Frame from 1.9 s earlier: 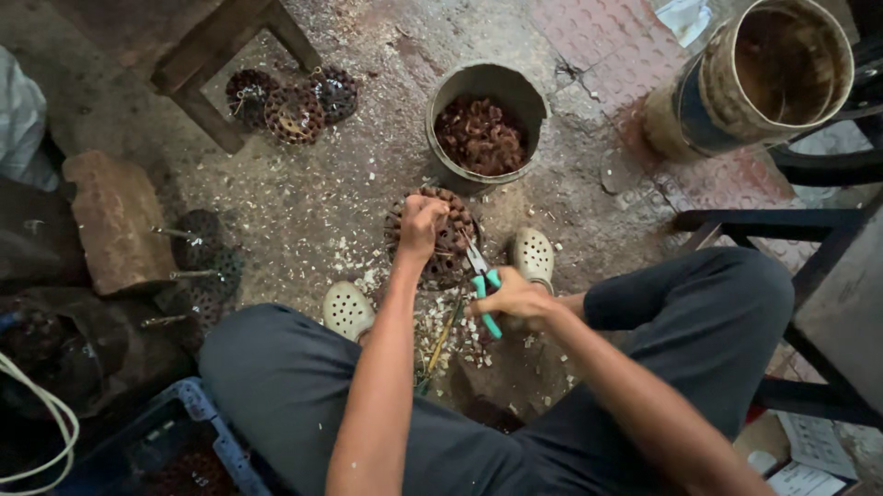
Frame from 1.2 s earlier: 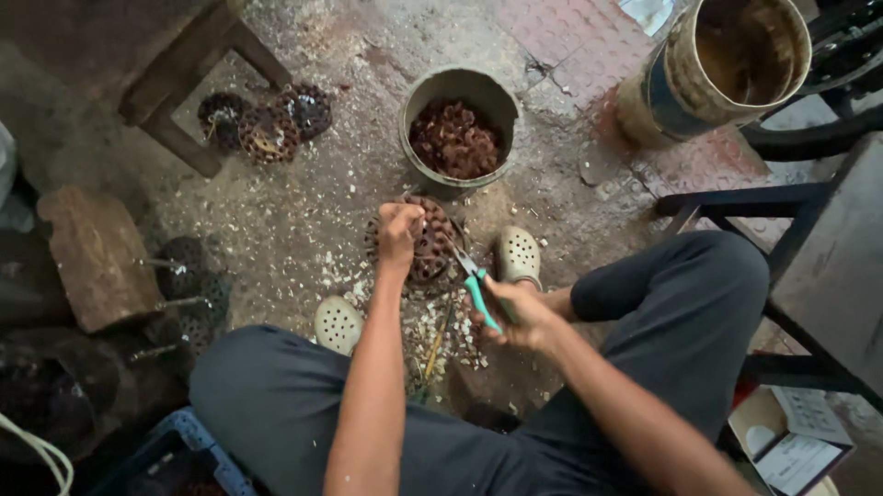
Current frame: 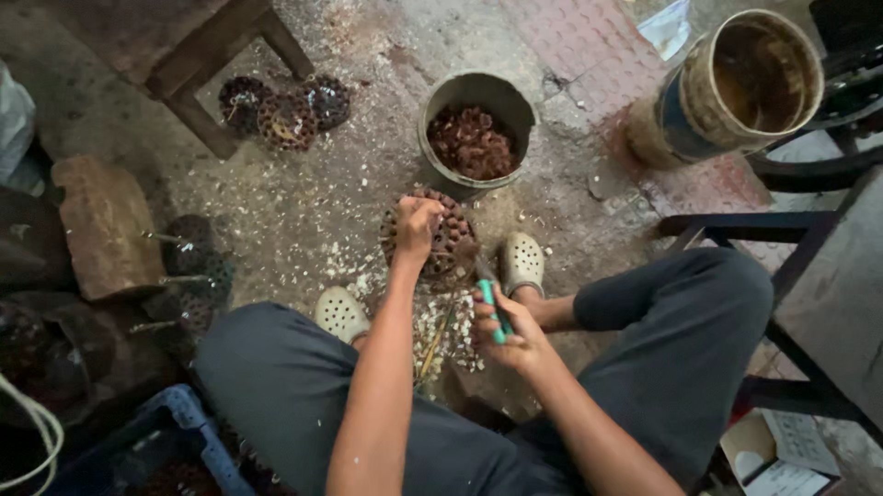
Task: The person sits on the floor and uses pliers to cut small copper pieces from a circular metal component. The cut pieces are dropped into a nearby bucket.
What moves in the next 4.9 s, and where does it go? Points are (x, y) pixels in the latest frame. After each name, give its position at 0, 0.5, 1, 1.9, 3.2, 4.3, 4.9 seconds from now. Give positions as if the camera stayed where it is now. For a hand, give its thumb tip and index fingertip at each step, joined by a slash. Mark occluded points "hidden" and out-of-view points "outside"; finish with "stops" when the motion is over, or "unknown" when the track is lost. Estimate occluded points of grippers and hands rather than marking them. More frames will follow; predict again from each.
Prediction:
green-handled needle-nose pliers: (486, 287) (522, 189) (529, 199) (505, 126) (499, 273) (489, 291) (479, 302)
round metal stator with copper coils: (428, 236) (427, 235) (427, 236) (450, 233) (426, 231) stops
left hand: (438, 204)/(427, 221) (433, 207)/(434, 223) (432, 212)/(418, 230) (451, 222)/(453, 225) (439, 207)/(444, 210) (436, 221)/(439, 213) (429, 214)/(431, 206)
right hand: (499, 291)/(476, 298) (529, 217)/(530, 190) (539, 226)/(540, 184) (504, 134)/(499, 118) (513, 298)/(505, 285) (484, 303)/(496, 314) (477, 317)/(480, 328)

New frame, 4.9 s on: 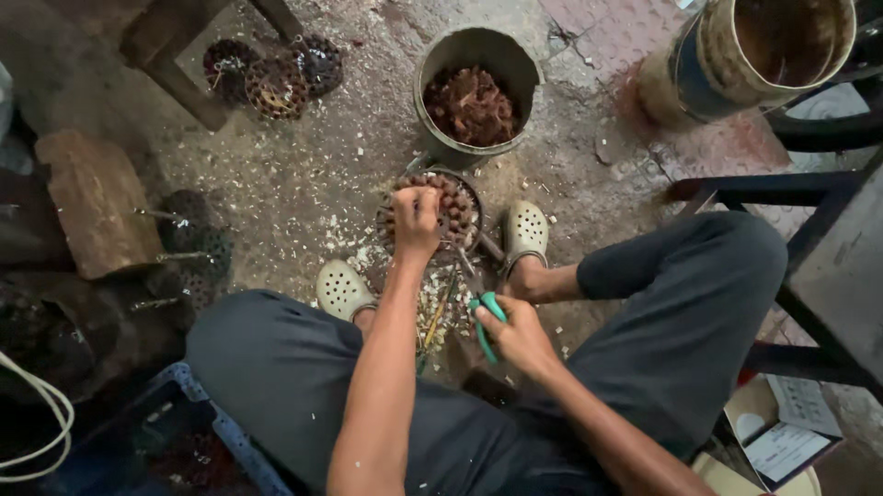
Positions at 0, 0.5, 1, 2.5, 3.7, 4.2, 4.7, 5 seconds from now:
green-handled needle-nose pliers: (481, 296) (486, 271) (493, 280) (494, 294) (550, 218) (507, 301) (548, 332) (628, 323)
round metal stator with copper coils: (428, 215) (428, 218) (430, 223) (421, 225) (407, 224) (392, 212) (402, 217) (404, 244)
left hand: (433, 203)/(435, 195) (445, 220)/(445, 214) (444, 217)/(442, 213) (375, 173)/(378, 204) (318, 190)/(329, 224) (298, 199)/(321, 233) (311, 208)/(338, 227) (327, 222)/(350, 259)
right hand: (479, 312)/(482, 323) (495, 286)/(482, 292) (484, 284)/(490, 290) (491, 308)/(496, 308) (544, 229)/(549, 226) (524, 344)/(486, 284) (569, 375)/(536, 336) (673, 397)/(591, 325)

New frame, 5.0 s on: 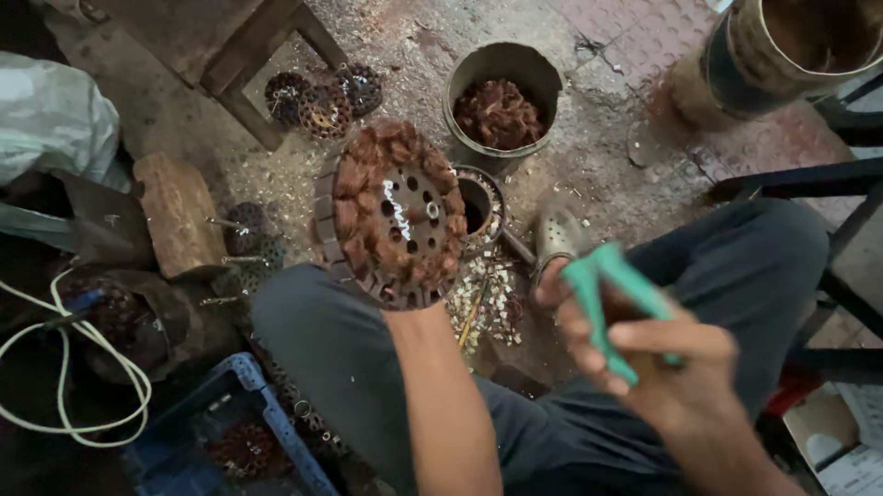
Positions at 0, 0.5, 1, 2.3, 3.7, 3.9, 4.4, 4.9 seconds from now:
green-handled needle-nose pliers: (596, 276) (695, 286) (496, 338) (566, 344) (576, 421) (581, 416) (587, 378) (535, 339)
round metal stator with copper coils: (392, 215) (414, 193) (437, 199) (444, 232) (499, 276) (501, 280) (503, 257) (477, 245)
left hand: (324, 196)/(344, 227) (317, 214)/(339, 242) (331, 214)/(357, 240) (378, 211)/(398, 239) (387, 236)/(412, 265) (390, 239)/(414, 270) (389, 250)/(408, 276) (380, 223)/(394, 254)
right hand: (635, 340)/(566, 283) (577, 358)/(587, 287) (494, 389)/(507, 331) (574, 407)/(554, 365) (640, 456)/(556, 423) (641, 440)/(566, 425) (622, 407)/(578, 396) (556, 375)/(532, 358)

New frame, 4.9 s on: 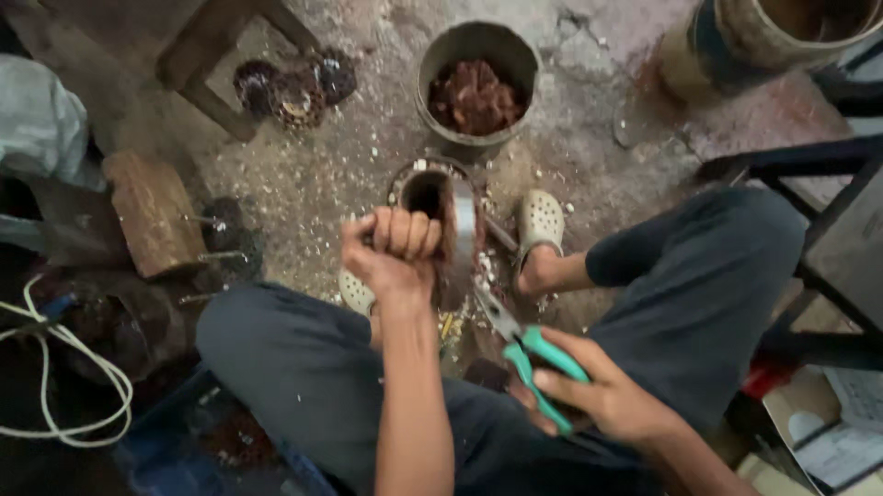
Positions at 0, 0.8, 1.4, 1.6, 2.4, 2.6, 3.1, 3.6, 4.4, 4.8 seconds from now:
green-handled needle-nose pliers: (517, 342) (593, 340) (545, 145) (528, 199) (505, 274) (496, 275) (489, 263) (579, 190) (515, 263) (509, 267)
round metal stator with copper coils: (459, 241) (365, 205) (439, 204) (439, 204) (432, 198) (434, 202) (436, 196) (432, 193) (434, 193) (441, 193)
left hand: (357, 221)/(374, 252) (263, 168)/(281, 204) (436, 189)/(435, 189) (452, 202)/(448, 195) (399, 172)/(397, 177) (407, 180)/(396, 173) (428, 172)/(404, 157) (434, 202)/(426, 181) (436, 203)/(435, 176) (440, 246)/(417, 157)
right hand: (537, 380)/(515, 361) (614, 375)/(572, 346) (550, 179)/(541, 154) (535, 227)/(520, 209) (510, 302)/(507, 301) (501, 295)/(498, 296) (485, 275)/(484, 288) (573, 216)/(572, 212) (521, 286)/(516, 273) (513, 288)/(511, 264)

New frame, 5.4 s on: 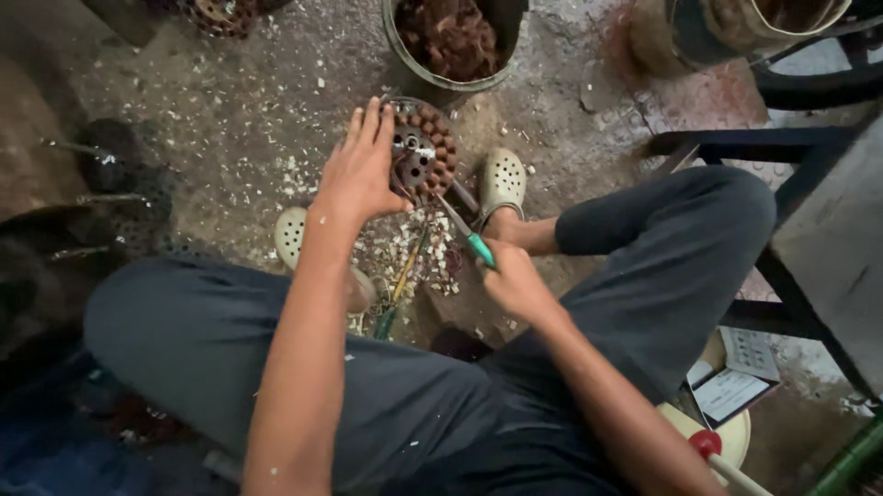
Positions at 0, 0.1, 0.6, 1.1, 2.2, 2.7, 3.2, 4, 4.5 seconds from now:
green-handled needle-nose pliers: (473, 240) (474, 234) (464, 223) (448, 245) (506, 141) (500, 181) (497, 218) (486, 208) (473, 227)
right hand: (480, 256)/(475, 233) (488, 260)/(487, 245) (458, 240)/(455, 220) (437, 255)/(430, 256) (518, 196)/(501, 171) (502, 221)/(491, 193) (514, 244)/(491, 217) (498, 242)/(497, 227) (489, 235)/(469, 252)

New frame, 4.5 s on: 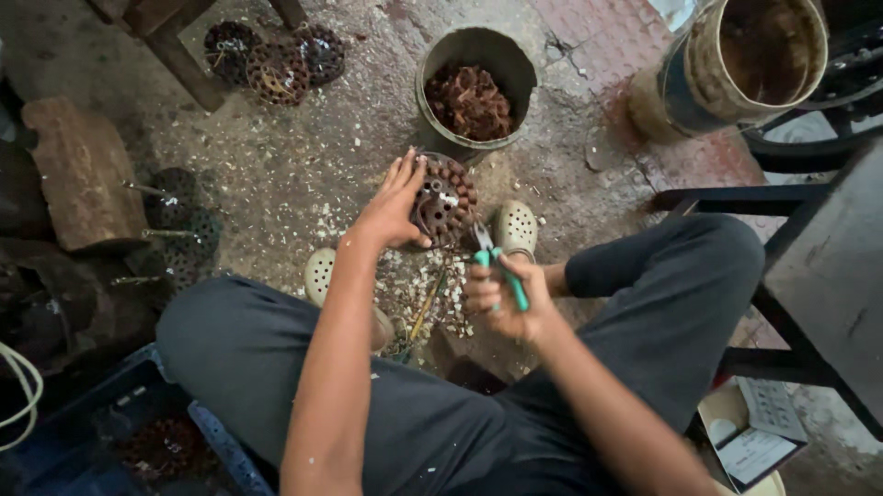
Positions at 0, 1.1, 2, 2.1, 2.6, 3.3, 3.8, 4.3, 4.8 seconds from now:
green-handled needle-nose pliers: (490, 258) (504, 246) (511, 232) (515, 217) (508, 161) (540, 213) (501, 278) (491, 280) (481, 278)
left hand: (425, 250)/(422, 158) (428, 251)/(416, 161) (425, 252)/(418, 163) (425, 252)/(417, 163) (427, 248)/(420, 155) (449, 196)/(439, 181) (448, 201)/(442, 183) (428, 202)/(400, 157) (425, 185)/(399, 154)
right hand: (504, 264)/(486, 280) (511, 263)/(494, 264) (513, 261)/(510, 254) (520, 236)/(512, 233) (512, 172)/(507, 165) (539, 246)/(526, 214) (514, 307)/(496, 269) (508, 308)/(490, 266) (480, 288)/(481, 266)

